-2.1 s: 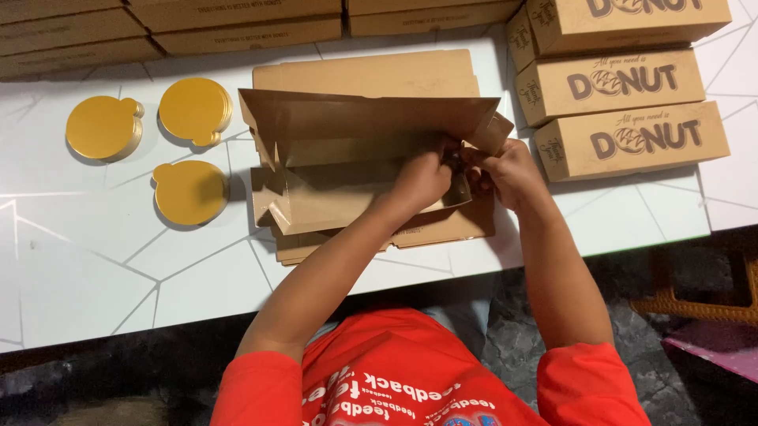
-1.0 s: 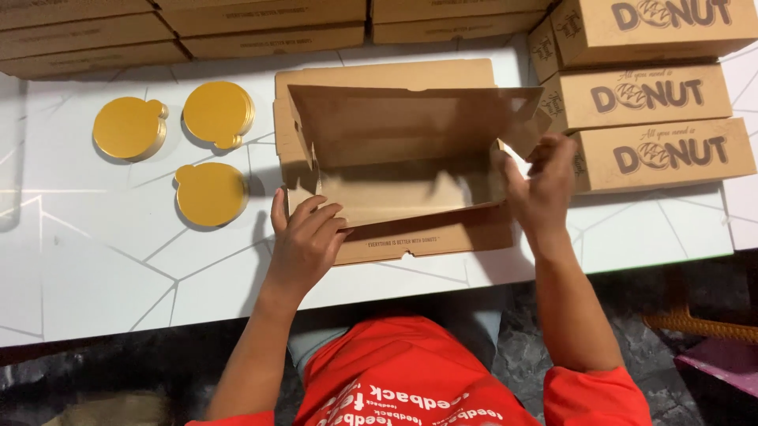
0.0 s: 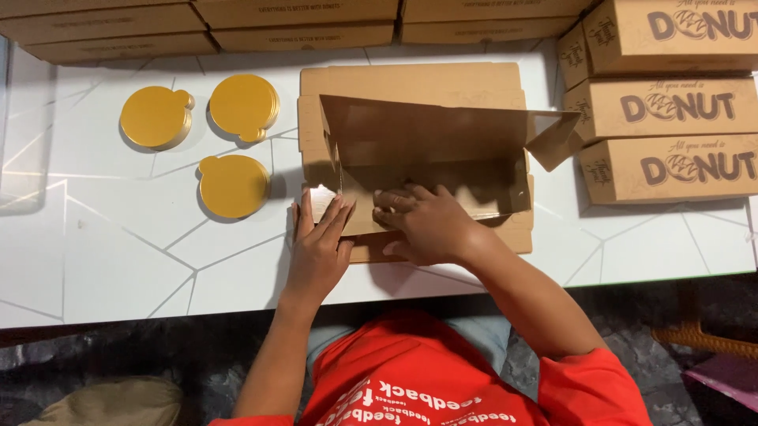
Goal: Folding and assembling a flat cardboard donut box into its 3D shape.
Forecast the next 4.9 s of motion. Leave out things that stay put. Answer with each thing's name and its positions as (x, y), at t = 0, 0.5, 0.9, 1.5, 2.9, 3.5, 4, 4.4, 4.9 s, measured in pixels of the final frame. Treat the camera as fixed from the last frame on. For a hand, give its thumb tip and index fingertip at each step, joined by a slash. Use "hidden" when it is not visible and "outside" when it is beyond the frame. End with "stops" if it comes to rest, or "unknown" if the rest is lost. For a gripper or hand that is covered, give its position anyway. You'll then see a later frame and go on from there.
brown cardboard donut box: (426, 166) (427, 156) (428, 149) (429, 152) (440, 180) (437, 180) (438, 182) (433, 179) (434, 173)
left hand: (347, 236)/(349, 204) (320, 193)/(315, 166) (326, 175)/(323, 166) (327, 172)/(329, 164) (331, 172)/(321, 154) (329, 173)/(319, 155) (336, 164)/(322, 154) (337, 165)/(325, 150) (332, 162)/(319, 147)
right hand: (386, 252)/(381, 217) (382, 186)/(378, 191) (344, 156)/(350, 168) (352, 155)/(349, 157) (351, 189)/(362, 177) (341, 180)/(358, 166) (353, 190)/(368, 162) (357, 178)/(360, 172) (361, 180)/(349, 155)

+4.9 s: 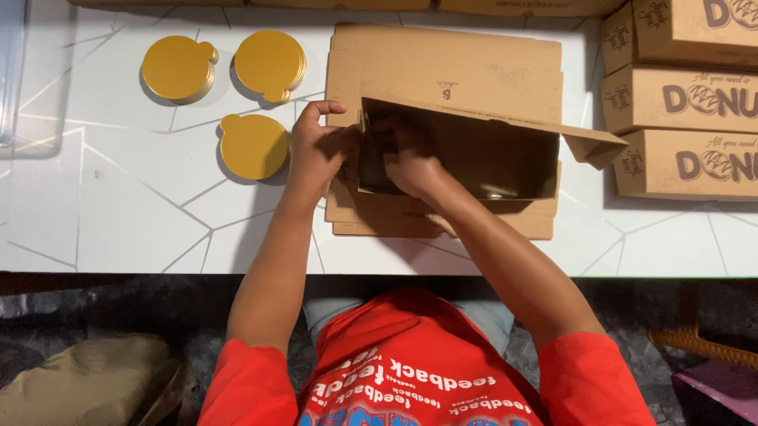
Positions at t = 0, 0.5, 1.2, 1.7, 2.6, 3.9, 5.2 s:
left hand: (356, 131)/(343, 114) (354, 128)/(352, 114) (356, 121)/(344, 111) (355, 155)/(356, 115) (364, 169)/(351, 140) (346, 151)/(334, 137) (351, 157)/(336, 140)
right hand: (383, 153)/(372, 126) (382, 148)/(367, 124) (373, 153)/(378, 135) (392, 164)/(392, 138) (381, 146)/(379, 141) (368, 175)/(370, 166) (372, 179)/(365, 166)

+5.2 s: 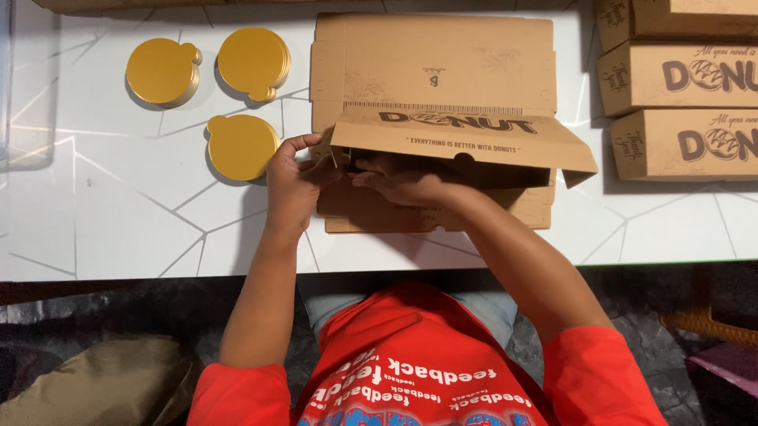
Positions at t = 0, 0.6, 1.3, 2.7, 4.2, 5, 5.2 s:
brown cardboard donut box: (450, 149) (448, 147) (448, 147) (458, 135) stops
left hand: (339, 156)/(323, 140) (341, 154)/(314, 140) (336, 160)/(317, 143) (350, 158)/(337, 142) (348, 156)/(329, 140) (354, 158)/(335, 138) (355, 157)/(335, 143)
right hand: (362, 177)/(356, 164) (354, 168)/(351, 154) (355, 181)/(359, 162) (358, 167)/(364, 170) (348, 165)/(349, 167) (350, 158)/(365, 156) (353, 151)/(370, 153)

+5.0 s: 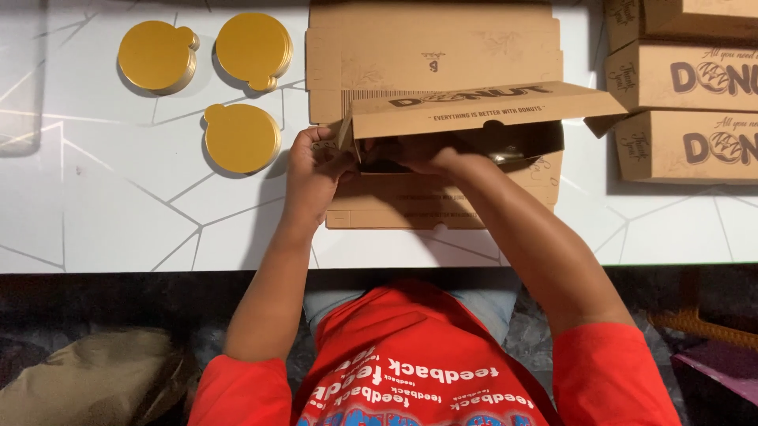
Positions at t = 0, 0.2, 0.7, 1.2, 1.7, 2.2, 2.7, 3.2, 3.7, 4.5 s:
left hand: (356, 153)/(336, 132) (357, 152)/(336, 137) (361, 150)/(343, 135) (360, 152)/(339, 138) (364, 155)/(343, 142) (366, 163)/(345, 144) (365, 162)/(335, 116) (360, 159)/(346, 119) (352, 147)/(353, 109) (376, 182)/(363, 80)
right hand: (352, 153)/(367, 152) (355, 146)/(372, 148) (359, 146)/(374, 137) (415, 133)/(416, 138) (457, 155)/(446, 161) (473, 161)/(456, 167) (457, 137)/(431, 145) (467, 187)/(457, 147) (553, 126)/(585, 120) (512, 182)/(549, 98)

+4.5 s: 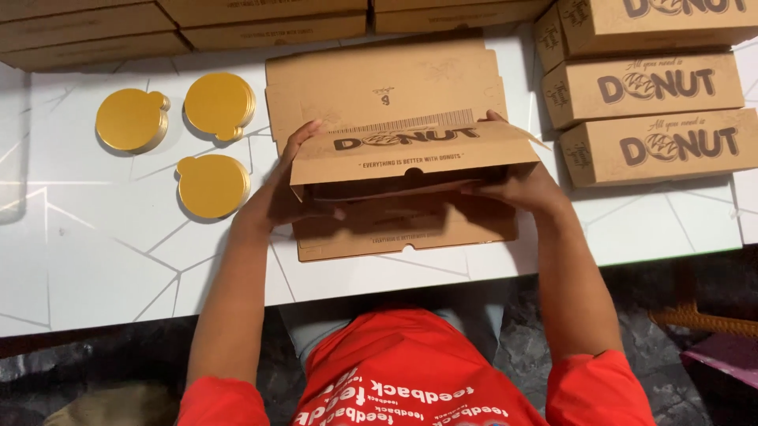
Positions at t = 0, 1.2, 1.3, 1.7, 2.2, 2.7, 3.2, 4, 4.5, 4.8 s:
brown cardboard donut box: (409, 160) (410, 152) (410, 153) (414, 151) (416, 152) (405, 153) (398, 148) (428, 146) (432, 138) (432, 136)
left hand: (338, 210)/(315, 120) (342, 204)/(308, 132) (346, 201)/(305, 127) (316, 185)/(318, 145) (317, 169)/(325, 144) (301, 156)/(313, 135) (277, 160)/(294, 100) (316, 187)/(346, 151) (332, 183)/(330, 171) (328, 176)/(328, 165)
right hand: (468, 197)/(489, 118) (490, 168)/(511, 141) (492, 168)/(525, 148) (509, 151)/(545, 104) (515, 150)/(529, 116) (506, 155)/(515, 124) (499, 152)/(511, 123) (397, 210)/(395, 190) (370, 171)/(387, 207) (360, 165)/(383, 201)

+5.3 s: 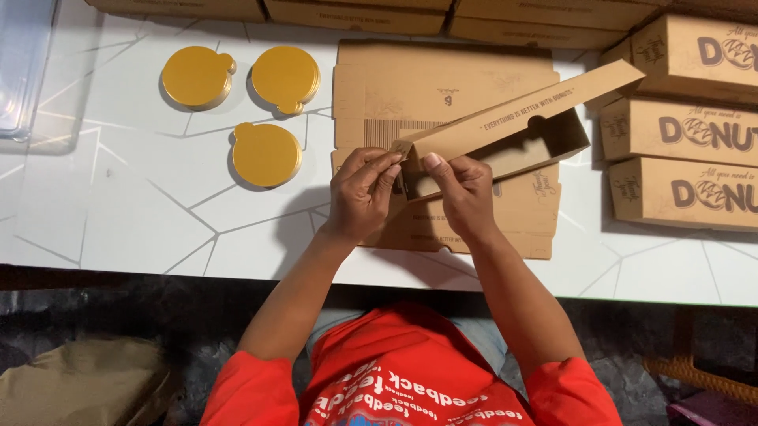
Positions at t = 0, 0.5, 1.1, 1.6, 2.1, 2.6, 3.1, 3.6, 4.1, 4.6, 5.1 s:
brown cardboard donut box: (495, 140) (495, 141) (495, 139) (496, 139) (500, 138) (466, 152) (453, 150) (456, 150) (454, 140) (452, 126) (449, 124)
left hand: (395, 164)/(400, 153) (394, 164)/(399, 154) (398, 166)/(400, 165) (398, 167)/(404, 171) (393, 161)/(396, 145) (351, 156)/(363, 109) (341, 154)/(364, 116) (343, 140)/(370, 116) (337, 116)/(374, 47) (426, 172)/(409, 152) (526, 208)/(518, 206)
right hand: (428, 156)/(442, 191) (428, 158)/(435, 190) (423, 161)/(442, 198) (423, 172)/(418, 169) (442, 144)/(447, 187) (554, 192)/(557, 209) (558, 172)/(556, 147) (555, 176)/(574, 136) (559, 182)/(565, 157) (533, 195)/(552, 168) (528, 200)/(535, 190)

